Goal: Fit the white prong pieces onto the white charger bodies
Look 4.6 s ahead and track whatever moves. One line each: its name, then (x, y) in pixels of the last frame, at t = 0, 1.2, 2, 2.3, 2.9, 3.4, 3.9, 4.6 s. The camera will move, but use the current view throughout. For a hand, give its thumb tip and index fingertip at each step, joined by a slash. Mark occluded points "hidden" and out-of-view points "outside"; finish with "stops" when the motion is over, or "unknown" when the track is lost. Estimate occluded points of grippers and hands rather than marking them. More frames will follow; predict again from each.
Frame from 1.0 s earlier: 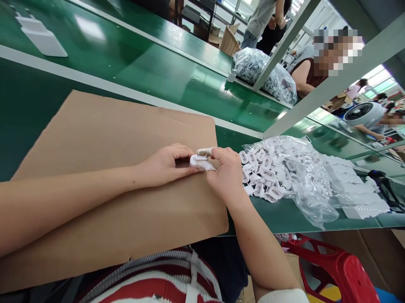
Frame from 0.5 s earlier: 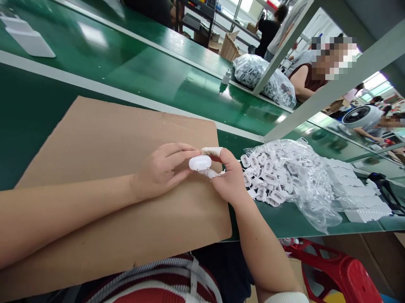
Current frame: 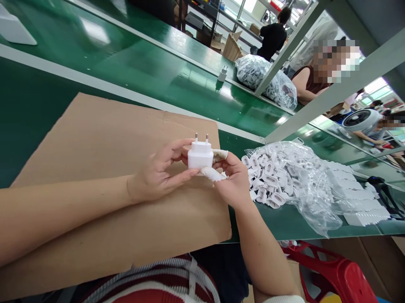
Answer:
white charger body: (201, 157) (198, 170) (189, 176) (191, 175) (197, 160) (203, 140) (184, 87) (43, 48)
white prong piece: (201, 144) (194, 155) (186, 161) (186, 162) (187, 158) (193, 126) (177, 78) (176, 77)
white charger body: hidden hidden hidden (269, 129) (269, 129) (269, 129) (269, 129) (258, 125)
white prong piece: hidden hidden hidden hidden hidden (225, 182) (218, 171) (209, 178)
left hand: (196, 170)/(199, 139) (194, 162)/(197, 137) (185, 148)/(189, 158) (186, 149)/(189, 159) (195, 169)/(199, 154) (195, 135)/(187, 125) (179, 82)/(167, 84) (252, 132)/(250, 114)
right hand: (200, 168)/(207, 152) (193, 177)/(203, 165) (186, 183)/(195, 170) (188, 181)/(196, 171) (204, 165)/(205, 155) (226, 170)/(228, 161) (216, 174)/(219, 171) (211, 179)/(207, 174)

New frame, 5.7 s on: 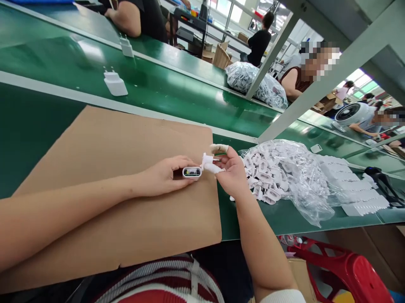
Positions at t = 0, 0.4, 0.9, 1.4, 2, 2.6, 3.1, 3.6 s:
white charger body: (192, 173) (181, 168) (179, 168) (178, 169) (178, 165) (187, 155) (166, 100) (157, 95)
white prong piece: (208, 161) (183, 164) (180, 166) (181, 166) (178, 169) (185, 144) (164, 92) (155, 86)
left hand: (195, 180)/(198, 171) (193, 177)/(192, 175) (193, 178)/(189, 177) (193, 179)/(194, 175) (186, 170)/(192, 161) (192, 157)/(187, 152) (170, 103)/(161, 96) (201, 160)/(192, 136)
right hand: (202, 163)/(210, 151) (194, 170)/(193, 172) (193, 169)/(191, 171) (192, 169)/(190, 160) (190, 170)/(192, 158) (214, 161)/(215, 153) (210, 169)/(217, 157) (219, 167)/(210, 152)

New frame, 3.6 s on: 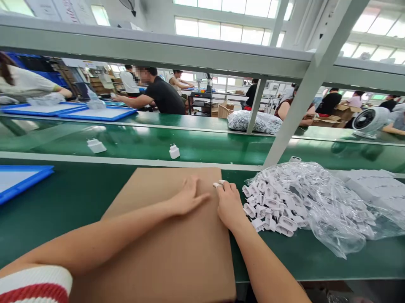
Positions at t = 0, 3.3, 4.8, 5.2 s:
white charger body: hidden (241, 148) (233, 156) (216, 188)
white prong piece: hidden (197, 176) (216, 207) (231, 180)
right hand: (224, 198)/(215, 186) (199, 190)/(195, 184) (222, 210)/(216, 205) (234, 187)/(229, 180)

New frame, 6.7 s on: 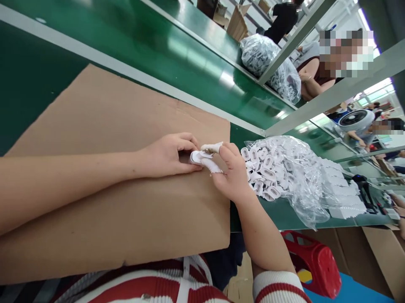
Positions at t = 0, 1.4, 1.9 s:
white prong piece: (202, 156) (199, 159) (201, 165)
left hand: (203, 166)/(200, 161) (198, 157)/(203, 148) (197, 158)/(205, 148)
right hand: (210, 160)/(206, 158) (203, 158)/(204, 144) (208, 157)/(205, 144)

